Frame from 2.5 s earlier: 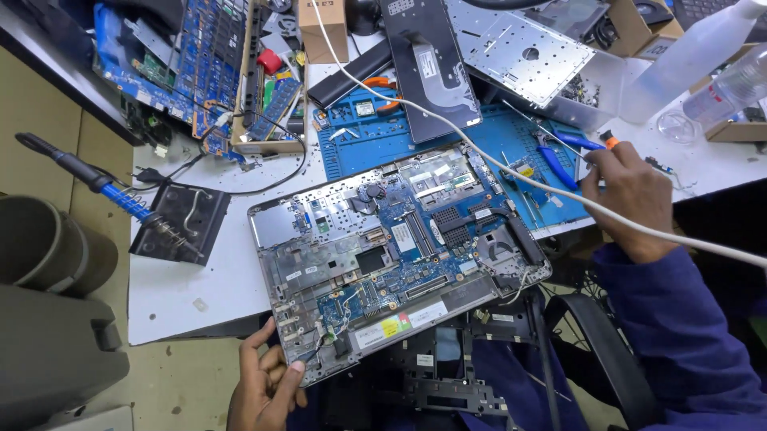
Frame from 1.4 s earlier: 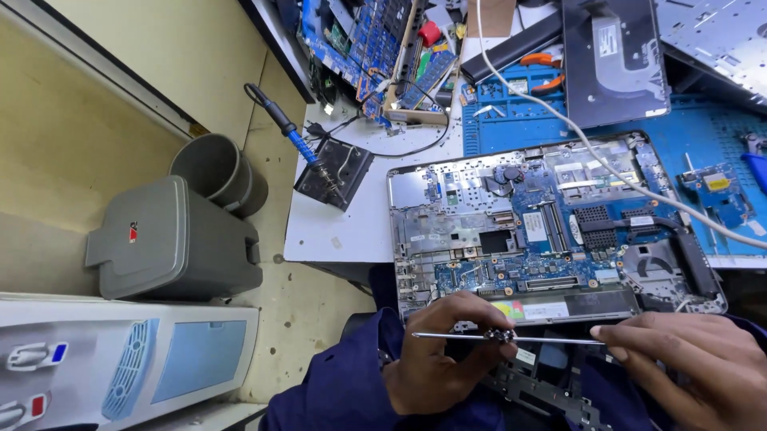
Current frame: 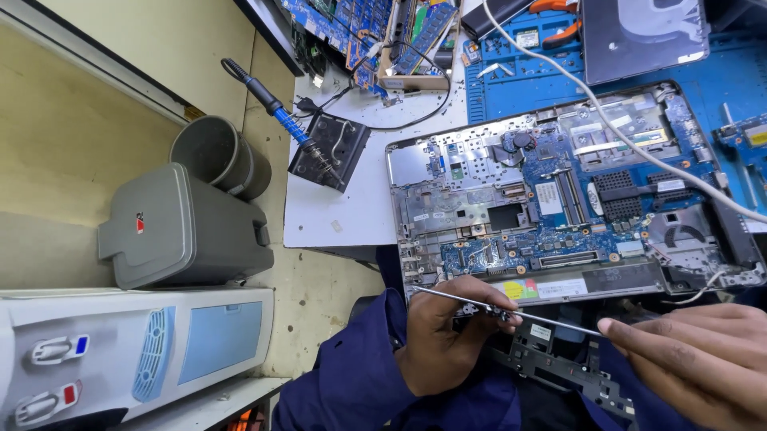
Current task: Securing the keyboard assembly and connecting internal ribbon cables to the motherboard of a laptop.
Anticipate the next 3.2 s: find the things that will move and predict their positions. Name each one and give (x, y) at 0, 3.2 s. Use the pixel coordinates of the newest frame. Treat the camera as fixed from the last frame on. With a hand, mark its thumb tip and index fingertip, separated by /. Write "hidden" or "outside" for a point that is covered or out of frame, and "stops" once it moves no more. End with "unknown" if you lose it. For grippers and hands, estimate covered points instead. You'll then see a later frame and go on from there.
left hand: (505, 311)/(508, 303) (432, 342)/(408, 317)

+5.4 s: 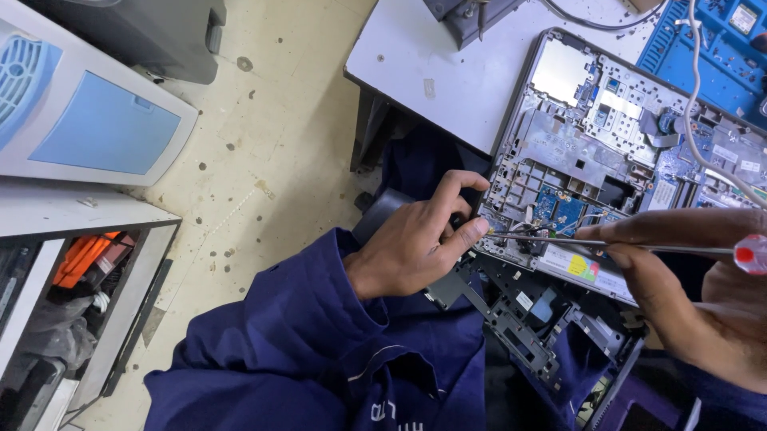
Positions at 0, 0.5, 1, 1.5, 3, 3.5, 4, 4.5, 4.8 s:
red-handled long screwdriver: (659, 248) (648, 259) (658, 260) (664, 324) outside (763, 333) (765, 345) (747, 346) (737, 342)
left hand: (484, 225)/(483, 188) (481, 227)/(482, 188) (496, 250)/(496, 217) (498, 253)/(495, 251) (668, 346)/(673, 337) (660, 343)/(672, 339) (653, 332)/(667, 319) (659, 331)/(667, 320) (650, 326)/(665, 321)
right hand: (649, 254)/(601, 231) (644, 257)/(613, 265) (701, 266)/(646, 249) (717, 343)/(677, 308) (741, 328)/outside (734, 324)/(723, 324) outside/(740, 326) (762, 348)/outside (759, 340)/(728, 327)

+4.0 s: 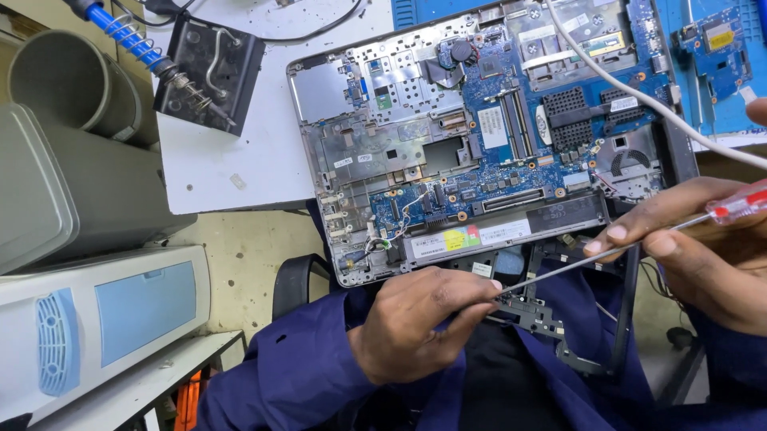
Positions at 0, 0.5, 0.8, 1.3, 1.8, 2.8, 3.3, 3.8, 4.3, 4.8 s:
red-handled long screwdriver: (641, 242) (636, 246) (633, 242) (635, 254) (643, 263) (704, 282) (683, 322) (629, 300) (354, 386) (401, 265)
left hand: (495, 307)/(494, 292) (487, 310)/(486, 296) (486, 305)/(490, 296) (486, 300)/(491, 295) (483, 301)/(487, 290) (479, 291)/(486, 280) (476, 296)/(480, 285) (383, 322)/(393, 300) (352, 312)/(309, 277) (347, 305)/(319, 288)
right hand: (644, 231)/(615, 231) (658, 236)/(645, 223) (650, 231)/(621, 228) (647, 247)/(630, 228) (631, 253)/(604, 252) (576, 322)/(552, 317) unknown

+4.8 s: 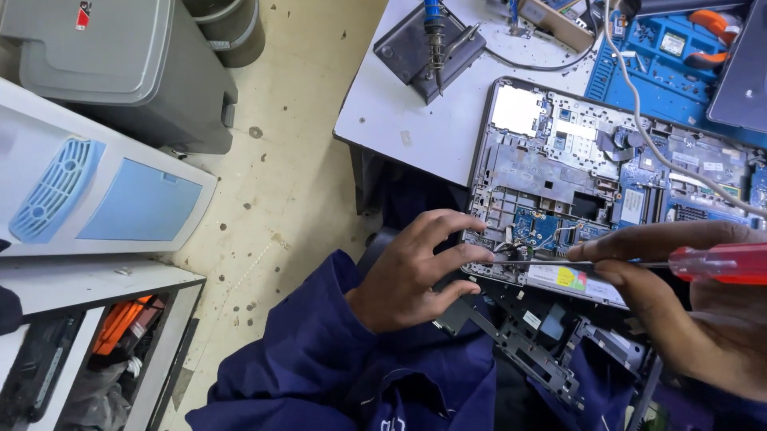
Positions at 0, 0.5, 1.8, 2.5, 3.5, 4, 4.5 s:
red-handled long screwdriver: (641, 265) (641, 221) (642, 259) (624, 254) (604, 256) (587, 255) (589, 258)
left hand: (479, 287)/(488, 258) (481, 279)/(478, 249) (483, 298)/(485, 240) (467, 277)/(479, 252) (471, 284)/(471, 213) (471, 285)/(473, 209) (466, 284)/(476, 232)
right hand: (595, 248)/(591, 250) (644, 215)/(601, 225) (602, 244)/(596, 246) (578, 244)/(574, 248) (551, 272)/(568, 249) (583, 279)/(629, 188) (623, 282)/(604, 212)

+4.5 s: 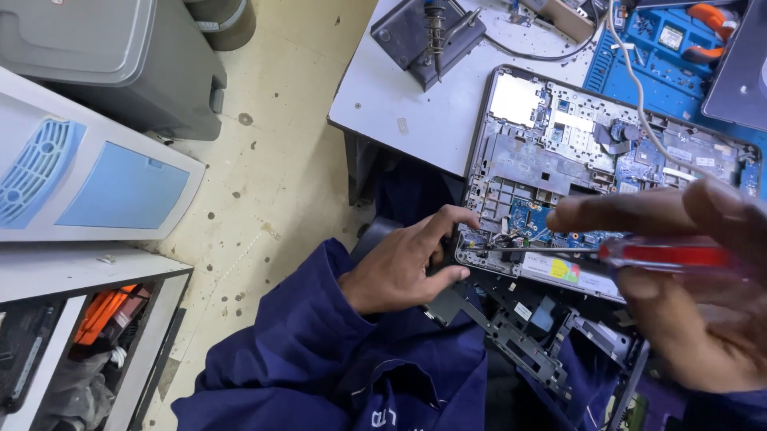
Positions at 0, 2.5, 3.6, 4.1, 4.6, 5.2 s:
red-handled long screwdriver: (599, 251) (698, 367) outside outside outside (760, 362)
small magnet with screws: hidden (603, 353) (675, 349) (673, 339) (652, 336) (648, 332)
left hand: (464, 277)/(475, 225) (547, 321)/(534, 275) (666, 351)/(658, 335) (651, 345)/(664, 345) (632, 339)/(653, 359) (651, 349)/(639, 326)
right hand: (633, 277)/(617, 204) (730, 355)/(730, 365) outside outside outside outside

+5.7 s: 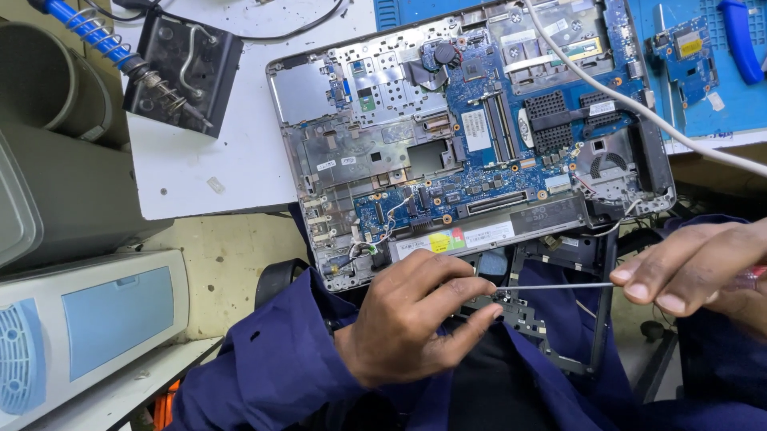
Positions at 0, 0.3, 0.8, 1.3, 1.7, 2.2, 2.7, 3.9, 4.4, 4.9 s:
red-handled long screwdriver: (629, 285) (629, 284) (633, 291) (669, 296) (673, 312) (653, 292) (656, 338) (637, 318) stops
left hand: (502, 306)/(488, 290) (500, 297)/(487, 291) (498, 303)/(491, 300) (504, 311)/(496, 308) (496, 290)/(488, 289) (482, 283)/(473, 278) (485, 310)/(480, 302) (487, 294)/(480, 288) stops

